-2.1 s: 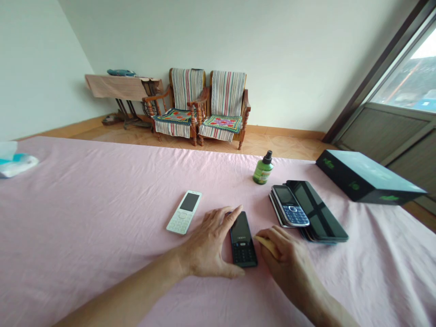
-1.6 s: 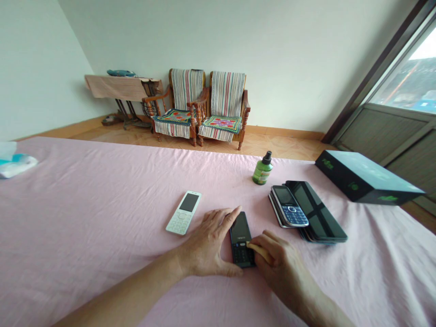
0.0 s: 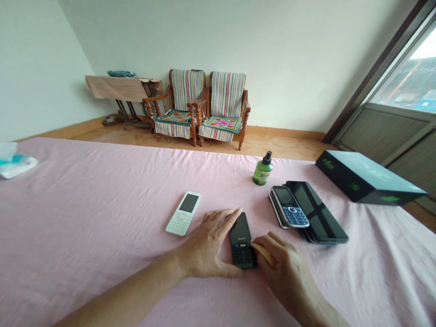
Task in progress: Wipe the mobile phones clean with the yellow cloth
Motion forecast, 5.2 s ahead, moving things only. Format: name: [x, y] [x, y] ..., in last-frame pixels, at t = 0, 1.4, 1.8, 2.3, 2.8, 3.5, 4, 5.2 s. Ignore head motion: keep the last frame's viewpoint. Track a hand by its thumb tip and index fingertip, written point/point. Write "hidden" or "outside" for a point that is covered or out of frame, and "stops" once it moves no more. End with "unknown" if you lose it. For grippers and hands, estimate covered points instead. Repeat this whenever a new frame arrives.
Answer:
yellow cloth: [264, 253] [261, 257] [250, 263] [266, 259] [263, 261] [249, 265] [244, 266] [265, 262]
left hand: [244, 278]/[244, 211] [243, 274]/[243, 211] [238, 272]/[244, 212] [243, 274]/[243, 211] [244, 278]/[245, 212] [239, 274]/[245, 212] [238, 270]/[245, 213] unknown
right hand: [262, 251]/[255, 259] [262, 256]/[253, 264] [251, 263]/[239, 268] [264, 256]/[259, 266] [261, 259]/[256, 267] [251, 264]/[238, 268] [244, 264]/[233, 271] [265, 261]/[260, 269]

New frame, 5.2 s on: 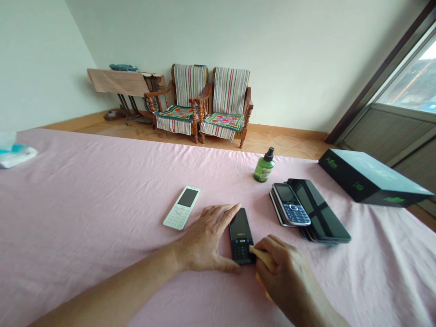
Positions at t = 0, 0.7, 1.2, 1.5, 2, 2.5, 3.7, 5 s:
yellow cloth: [264, 259] [251, 262] [263, 265] [267, 264] [261, 261] [251, 263] [251, 265] [245, 266]
right hand: [263, 258]/[258, 266] [251, 260]/[240, 268] [254, 251]/[246, 257] [264, 253]/[260, 263] [263, 259]/[254, 266] [252, 260]/[239, 266] [251, 261]/[240, 268] [250, 263]/[237, 270]

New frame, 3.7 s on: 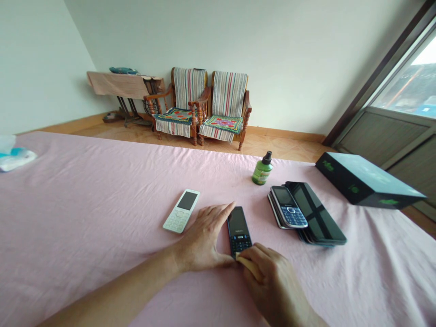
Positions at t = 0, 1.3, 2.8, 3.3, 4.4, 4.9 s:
yellow cloth: [250, 267] [243, 268] [268, 274] [266, 270] [253, 271] [255, 272]
left hand: [235, 264]/[237, 205] [231, 257]/[237, 205] [237, 272]/[239, 208] [233, 271]/[239, 208] [238, 266]/[238, 207] [237, 267]/[238, 207]
right hand: [250, 263]/[239, 270] [248, 265]/[236, 273] [266, 274]/[257, 286] [267, 268]/[257, 273] [254, 265]/[245, 270] [260, 268]/[250, 277]

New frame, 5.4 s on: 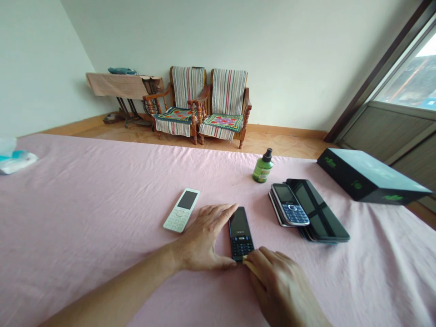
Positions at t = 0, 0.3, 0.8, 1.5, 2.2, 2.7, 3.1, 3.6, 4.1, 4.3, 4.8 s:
black keypad phone: [240, 234] [241, 235] [240, 235] [240, 234] [241, 234] [242, 235] [241, 234] [241, 234] [240, 234] [241, 235] [242, 250]
yellow cloth: [253, 270] [248, 272] [253, 258] [246, 258] [243, 271] [265, 260] [264, 259] [255, 252] [254, 252] [265, 253] [257, 237]
left hand: [235, 268]/[240, 207] [235, 265]/[240, 206] [235, 268]/[239, 207] [233, 263]/[240, 207] [232, 261]/[240, 208] [240, 260]/[239, 217] [238, 242]/[239, 218] [237, 271]/[241, 209] [236, 268]/[240, 209] [236, 270]/[240, 208] [231, 282]/[245, 212]
right hand: [259, 266]/[248, 275] [251, 269]/[240, 276] [252, 250]/[243, 254] [246, 251]/[238, 260] [248, 266]/[242, 281] [264, 253]/[253, 256] [263, 254]/[252, 258] [254, 247]/[246, 253] [253, 246]/[246, 254] [261, 239]/[254, 246] [258, 225]/[247, 225]

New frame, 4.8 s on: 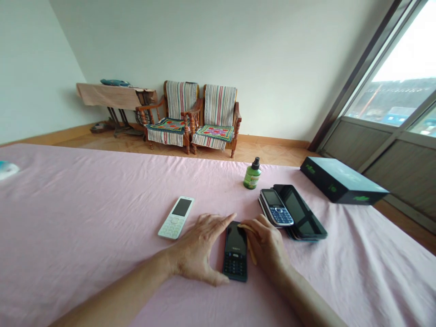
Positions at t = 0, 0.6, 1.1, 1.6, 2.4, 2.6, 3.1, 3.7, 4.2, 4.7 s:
black keypad phone: [236, 252] [236, 251] [235, 248] [235, 243] [233, 236] [229, 231] [225, 224] [227, 216] stops
yellow cloth: [249, 239] [251, 270] [234, 221] [231, 260] [251, 255] [245, 251] [241, 220] [246, 225] [224, 212] [239, 207]
left hand: [226, 284]/[237, 216] [228, 285]/[235, 215] [230, 280]/[230, 208] [228, 277]/[229, 207] [232, 261]/[237, 229] [230, 254]/[233, 235] [213, 234]/[224, 224] [210, 221]/[219, 219] [211, 221]/[219, 215] [210, 222]/[217, 212]
right hand: [249, 227]/[239, 229] [250, 272]/[237, 279] [236, 219]/[228, 225] [239, 267]/[228, 280] [242, 228]/[238, 235] [237, 222]/[232, 224] [244, 204]/[235, 201] [252, 210]/[242, 206] [227, 225]/[214, 217] [242, 219]/[230, 208]

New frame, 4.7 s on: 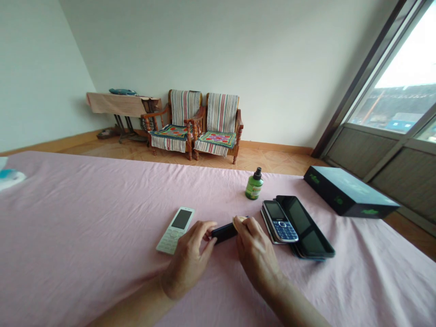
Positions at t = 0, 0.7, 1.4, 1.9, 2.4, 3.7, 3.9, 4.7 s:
yellow cloth: [240, 221] [225, 229] [222, 232] [250, 218] [224, 232] [245, 240] [245, 237] [236, 243]
left hand: [211, 237]/[218, 226] [213, 237]/[217, 217] [213, 237]/[216, 217] [211, 239]/[218, 222] [215, 238]/[217, 218] [209, 232]/[218, 226] [210, 233]/[220, 221] [215, 235]/[219, 229]
right hand: [244, 234]/[231, 222] [223, 247]/[211, 234] [215, 253]/[202, 237] [256, 230]/[244, 220] [218, 251]/[204, 236] [250, 220]/[243, 224] [250, 220]/[243, 215] [243, 235]/[232, 217]

